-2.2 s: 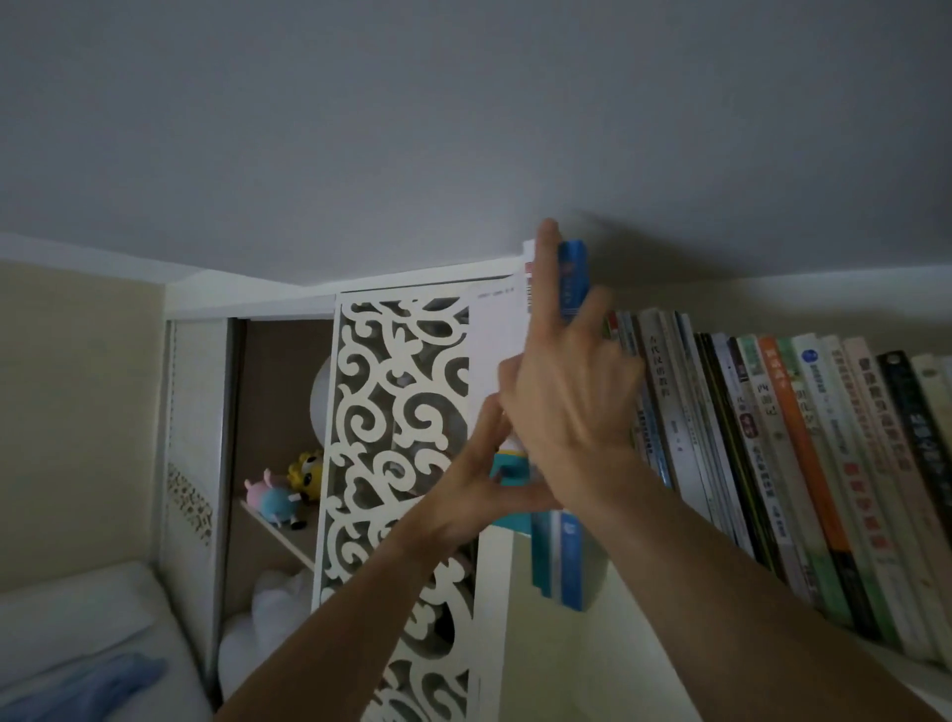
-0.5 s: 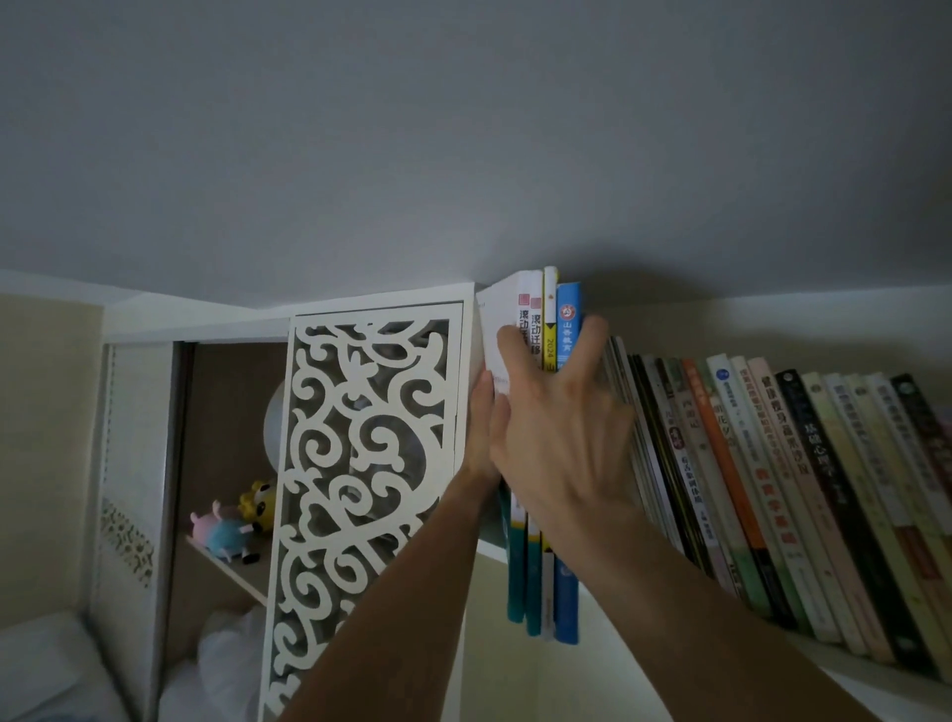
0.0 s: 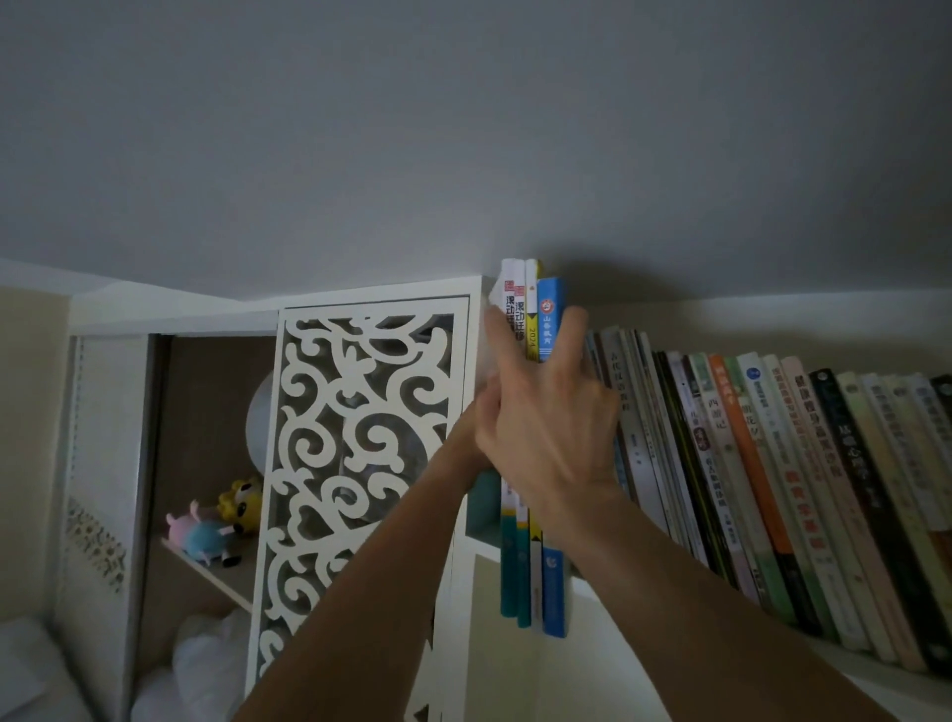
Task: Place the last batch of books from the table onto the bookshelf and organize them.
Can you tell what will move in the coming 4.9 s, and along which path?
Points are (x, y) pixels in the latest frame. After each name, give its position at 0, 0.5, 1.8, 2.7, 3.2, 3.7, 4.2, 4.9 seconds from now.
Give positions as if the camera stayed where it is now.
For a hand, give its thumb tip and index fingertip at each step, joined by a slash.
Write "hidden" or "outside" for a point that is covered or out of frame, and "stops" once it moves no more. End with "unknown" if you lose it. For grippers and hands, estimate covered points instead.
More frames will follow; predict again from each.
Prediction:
bundle of tall blue and white workbooks: (531, 439) (500, 435) (483, 417) (490, 408) (485, 407) (480, 406) (499, 402) (493, 414)
right hand: (499, 402)/(513, 321) (465, 383)/(535, 287) (457, 367)/(476, 304) (488, 364)/(528, 326) (522, 431)/(553, 350) (532, 436)/(544, 393) (532, 440)/(549, 391) (537, 462)/(554, 407)

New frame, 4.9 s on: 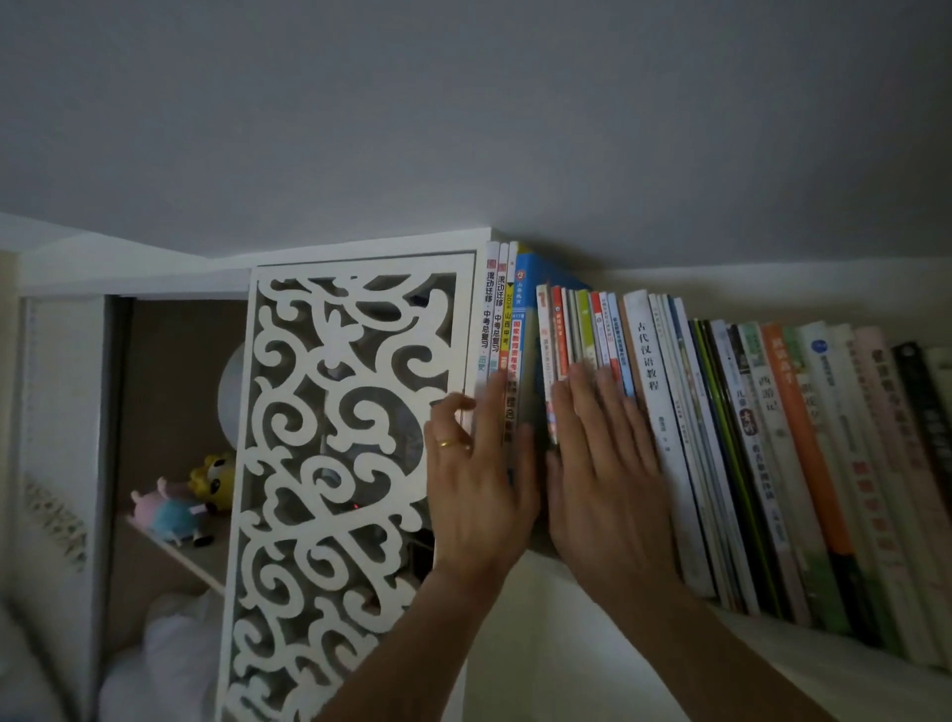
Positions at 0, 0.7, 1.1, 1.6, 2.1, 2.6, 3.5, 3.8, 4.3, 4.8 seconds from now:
bundle of tall blue and white workbooks: (503, 390) (531, 393) (642, 462) hidden hidden hidden hidden hidden hidden hidden
left hand: (519, 422)/(491, 372) (558, 476)/(548, 444) (606, 535)/(557, 457) outside unknown
right hand: (552, 446)/(573, 383) (569, 462)/(603, 377) (694, 590)/(706, 502) unknown

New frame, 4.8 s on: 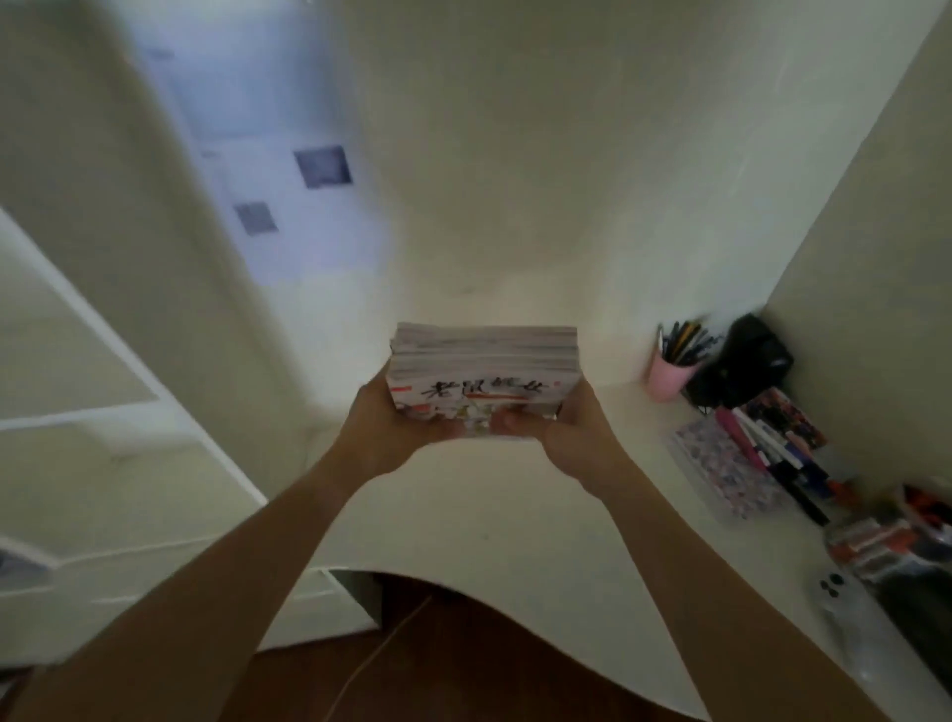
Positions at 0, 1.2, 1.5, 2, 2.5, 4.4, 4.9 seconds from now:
stack of small picture books: (485, 381) outside outside outside outside hidden hidden
left hand: (463, 426)/(430, 373) outside outside outside outside unknown
right hand: (509, 439)/(522, 378) outside outside outside outside unknown

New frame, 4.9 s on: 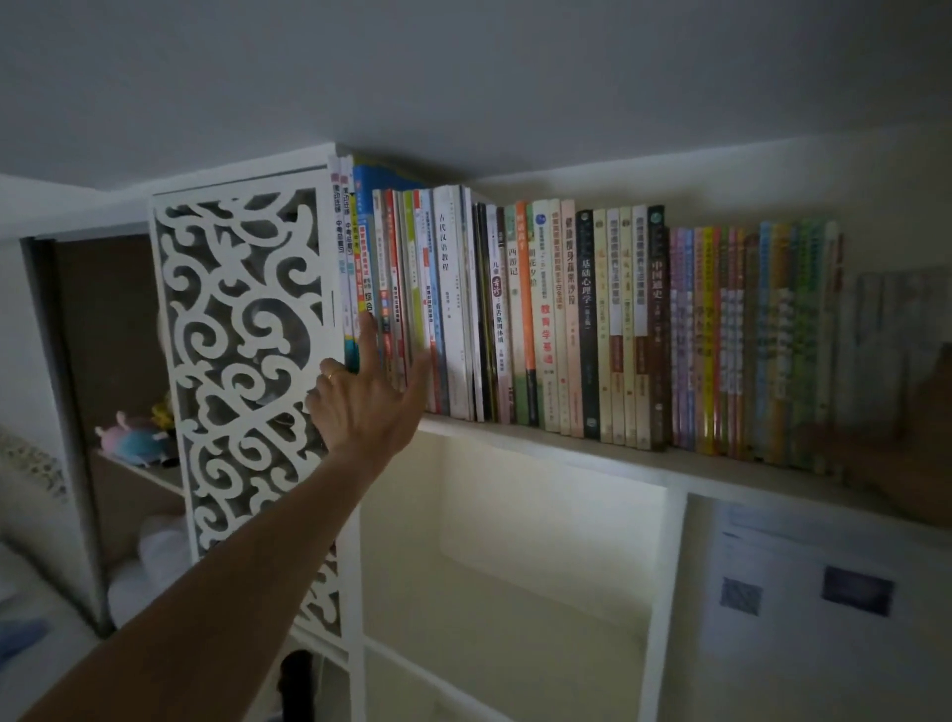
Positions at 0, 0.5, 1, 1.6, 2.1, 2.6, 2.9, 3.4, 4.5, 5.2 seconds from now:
stack of small picture books: hidden hidden (879, 367) (904, 371) (925, 376) outside outside outside outside (945, 390)
row of assorted books: hidden hidden (577, 318) (589, 317) (609, 314) (619, 314) (600, 316) (598, 317) (579, 320) (579, 318)

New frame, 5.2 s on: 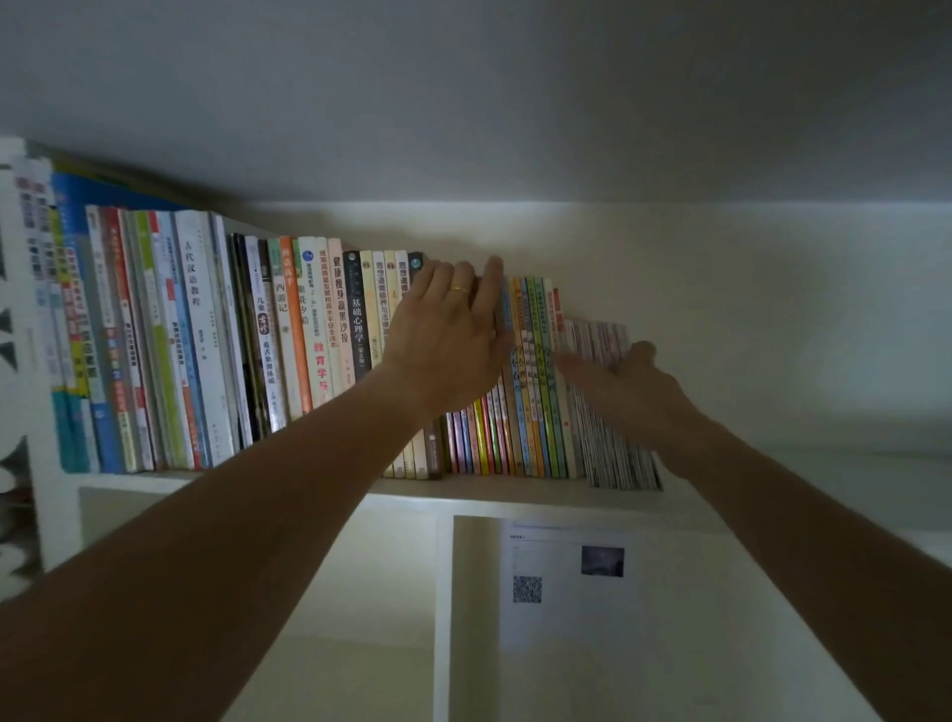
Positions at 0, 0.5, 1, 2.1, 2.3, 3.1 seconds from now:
stack of small picture books: (610, 406) (599, 451) (599, 451) hidden hidden hidden
row of assorted books: (345, 357) (338, 358) (330, 360) (322, 355) stops
left hand: (510, 326)/(482, 262) (428, 323)/(408, 249) (326, 288)/(298, 229) (99, 239)/(62, 177) (96, 270)/(54, 197) (80, 213)/(42, 156)
right hand: (556, 347)/(631, 342) (483, 320)/(524, 241) (375, 278)/(390, 248) (187, 241)/(190, 206) (168, 222)/(197, 231) (138, 229)/(169, 219)

